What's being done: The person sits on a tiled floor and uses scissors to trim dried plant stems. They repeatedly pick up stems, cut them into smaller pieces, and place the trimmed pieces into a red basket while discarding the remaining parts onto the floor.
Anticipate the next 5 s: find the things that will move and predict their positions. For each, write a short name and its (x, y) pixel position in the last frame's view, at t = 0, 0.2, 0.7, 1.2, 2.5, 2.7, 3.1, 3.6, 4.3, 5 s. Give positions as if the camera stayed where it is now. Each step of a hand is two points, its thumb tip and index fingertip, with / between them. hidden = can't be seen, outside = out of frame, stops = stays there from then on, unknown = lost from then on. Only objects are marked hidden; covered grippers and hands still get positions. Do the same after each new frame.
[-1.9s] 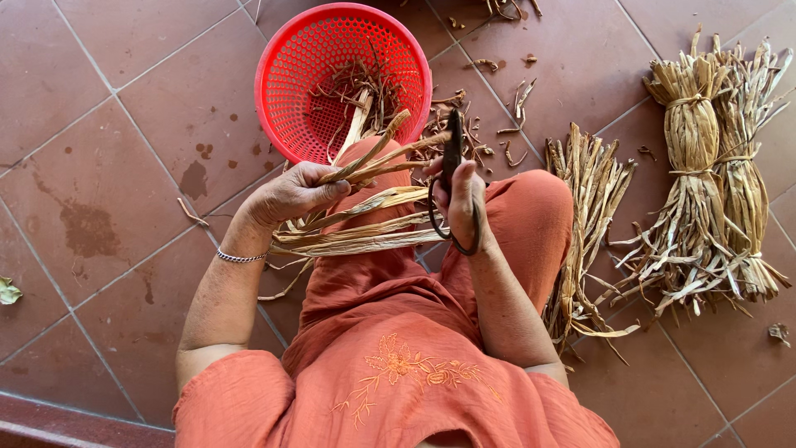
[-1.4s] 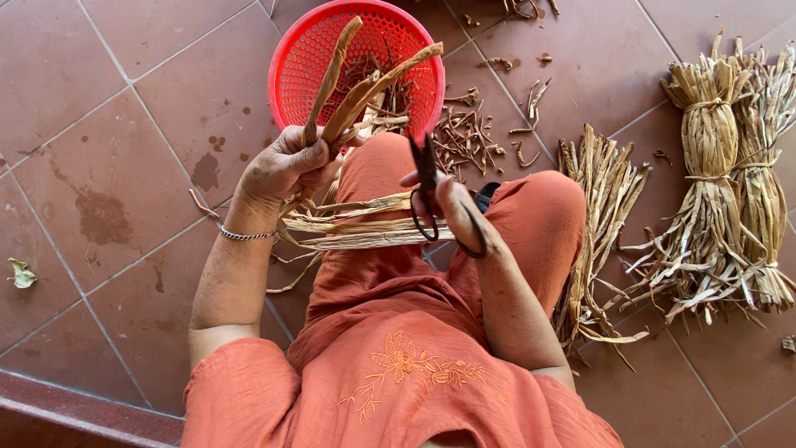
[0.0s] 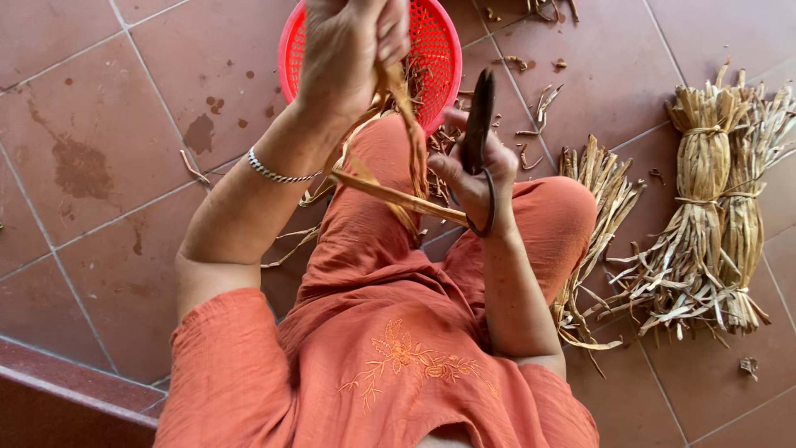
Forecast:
black metal scissors: (474, 147) (530, 99) (615, 51) outside (557, 326) (560, 323) (653, 216) (529, 139) (511, 147) (518, 141)
bunch of tan dried stems: (388, 124) (456, 83) (493, 137) (649, 95) hidden hidden hidden hidden hidden hidden
bunch of long pale dried stems: (371, 110) (371, 110) (371, 110) (371, 110) (371, 110) (371, 110) (353, 109) (280, 66) (294, 117) (294, 117)
thin bunch of dried stems: hidden hidden hidden hidden hidden hidden hidden (350, 77) (369, 81) (377, 36)
left hand: outside/(378, 28) outside unknown
right hand: (431, 157)/(451, 116) (473, 93)/(511, 46) outside outside (569, 281)/(550, 270) (553, 253)/(539, 238) (648, 192)/(658, 184) (531, 116)/(519, 109) (512, 127)/(499, 123) (517, 124)/(505, 115)

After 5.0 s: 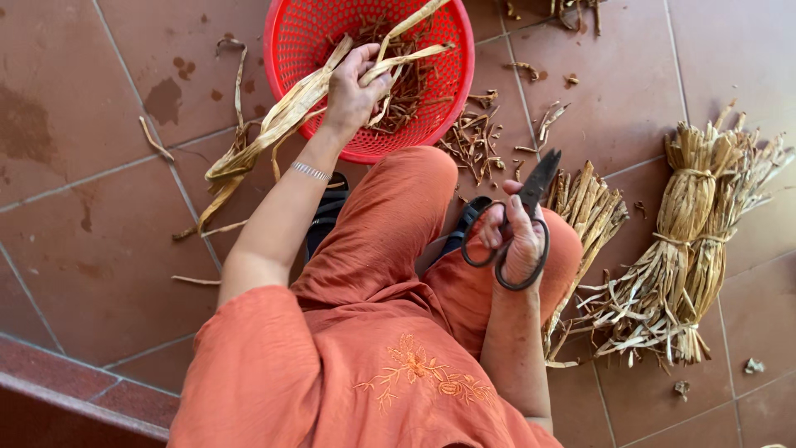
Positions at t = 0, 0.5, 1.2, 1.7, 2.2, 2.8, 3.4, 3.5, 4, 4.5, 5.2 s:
black metal scissors: (519, 217) (493, 212) (475, 228) (466, 233) (464, 239) (482, 239) (466, 243) stops
thin bunch of dried stems: (386, 62) (440, 215) (430, 194) (436, 193) (437, 185) (445, 191) (447, 185) (446, 188) (446, 199) (441, 196) (426, 184)
left hand: (395, 72)/(384, 38) (418, 259)/(433, 225) (455, 190)/(458, 185) (455, 201)/(456, 200) (451, 192)/(455, 195) (453, 208)/(461, 211) (452, 196)/(464, 169) (451, 200)/(462, 182) (453, 210)/(456, 191) (445, 212)/(449, 195) (451, 196)/(453, 194)
right hand: (521, 201)/(510, 185) (467, 203)/(479, 188) (466, 238)/(465, 199) (463, 245)/(457, 209) (465, 251)/(454, 208) (478, 239)/(472, 213) (456, 247)/(459, 209) (462, 247)/(462, 208) (466, 249)/(451, 230) (473, 252)/(448, 233) (477, 253)/(449, 216)

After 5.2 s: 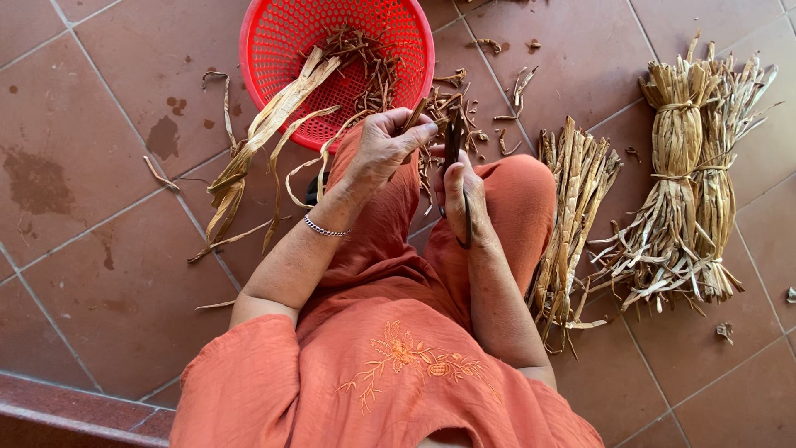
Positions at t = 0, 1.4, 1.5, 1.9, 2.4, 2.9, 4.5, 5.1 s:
black metal scissors: (454, 164) (482, 155) (480, 157) (528, 158) (456, 150) (449, 127) (434, 97) (431, 87)
bunch of long pale dried stems: (269, 121) (269, 121) (269, 121) (269, 121) (269, 121) (270, 98) outside (89, 278)
thin bunch of dried stems: (408, 127) (428, 159) (431, 160) (423, 176) (351, 193) (350, 175) (331, 166) (334, 160)
left hand: (430, 127)/(433, 127) (423, 149)/(445, 137) (433, 150)/(445, 130) (406, 202)/(401, 193) (273, 166)/(285, 144) (307, 91)/(304, 88) (72, 170)/(79, 176) (59, 213)/(69, 221)
right hand: (460, 161)/(433, 150) (460, 151)/(458, 137) (456, 156)/(456, 139) (515, 141)/(507, 142) (432, 149)/(434, 148) (426, 128)/(426, 124) (417, 102)/(419, 101) (415, 90)/(420, 91)

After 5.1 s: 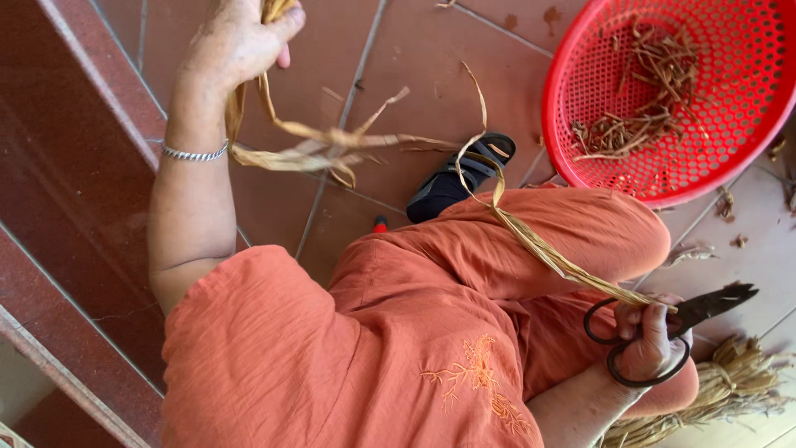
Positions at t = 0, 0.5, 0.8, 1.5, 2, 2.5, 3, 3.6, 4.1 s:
black metal scissors: (669, 322) (650, 318) (635, 313) (594, 338) (566, 422) outside (634, 430) (628, 440) (623, 434)
bunch of long pale dried stems: (255, 81) (274, 25) (268, 28) outside (697, 380) (768, 392) (712, 393) (700, 390) (694, 388)
thin bunch of dried stems: (535, 243) (515, 227) (506, 229) (528, 326) (543, 413) outside outside stops
left hand: (301, 12)/(297, 22) outside outside outside (667, 367)/(702, 380) (725, 385)/(741, 391) (687, 398)/(696, 394) (673, 399)/(683, 395) (666, 395)/(679, 392)
right hand: (657, 305)/(656, 304) (645, 298)/(641, 297) (626, 292)/(623, 291) (584, 324)/(581, 319) (568, 407)/(563, 398) outside outside/(629, 387) outside/(629, 393) outside/(618, 391)

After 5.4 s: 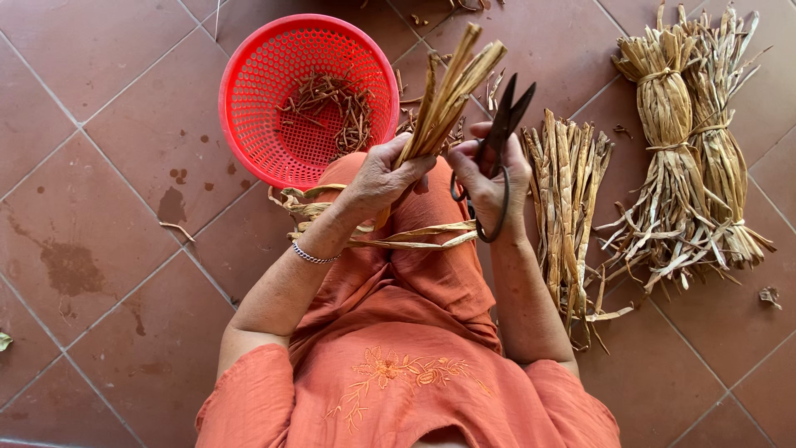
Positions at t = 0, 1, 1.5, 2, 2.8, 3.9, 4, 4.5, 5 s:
black metal scissors: (490, 156) (468, 180) (462, 180) (458, 177) (497, 169) (488, 170) (489, 170) (495, 167) (499, 172)
bunch of long pale dried stems: (423, 134) (409, 135) (404, 138) (401, 135) (425, 150) (427, 157) (427, 157) (428, 161) (427, 165)
left hand: (432, 159)/(439, 152) (417, 159)/(419, 143) (418, 164)/(419, 150) (417, 165)/(420, 153) (426, 175)/(433, 154) (429, 179)/(439, 161) (429, 179)/(440, 161) (428, 186)/(440, 160) (417, 164)/(428, 158)
right hand: (456, 152)/(472, 133) (450, 176)/(457, 152) (454, 169)/(445, 155) (462, 172)/(440, 173) (495, 161)/(482, 135) (502, 168)/(465, 160) (503, 168)/(465, 165) (509, 163)/(473, 161) (506, 170)/(480, 160)

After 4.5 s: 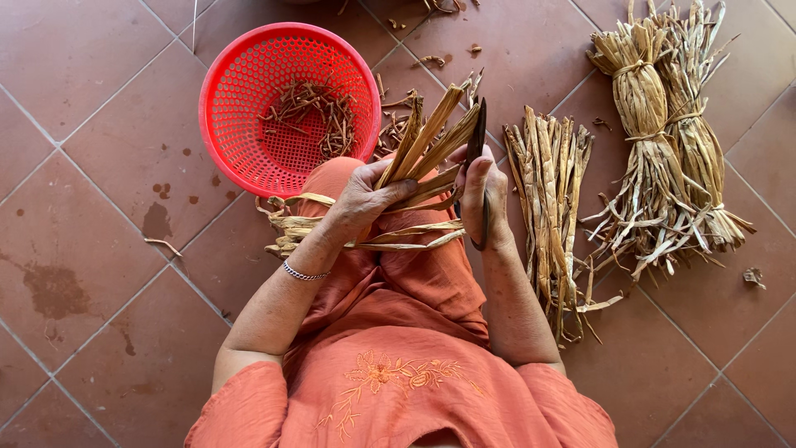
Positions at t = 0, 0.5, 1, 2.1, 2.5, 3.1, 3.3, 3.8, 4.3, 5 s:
black metal scissors: (476, 164) (480, 169) (471, 175) (491, 165) (578, 177) (459, 191) (460, 191) (458, 195) (461, 198) (528, 161)
bunch of long pale dried stems: (410, 162) (410, 166) (408, 166) (415, 170) (425, 210) (387, 195) (388, 198) (388, 197) (388, 201) (392, 204)
left hand: (412, 187)/(423, 160) (400, 166)/(411, 159) (412, 179)/(415, 164) (413, 188)/(420, 169) (427, 200)/(430, 199) (400, 170)/(406, 159) (405, 177)/(412, 168) (407, 176)/(414, 167) (408, 182)/(416, 177) (402, 193)/(409, 185)
right hand: (489, 160)/(456, 159) (486, 167)/(462, 158) (466, 165)/(461, 148) (506, 160)/(476, 163) (612, 187)/(553, 151) (466, 183)/(440, 183) (462, 183)/(440, 182) (463, 180)/(438, 193) (477, 182)/(441, 202) (573, 151)/(507, 147)

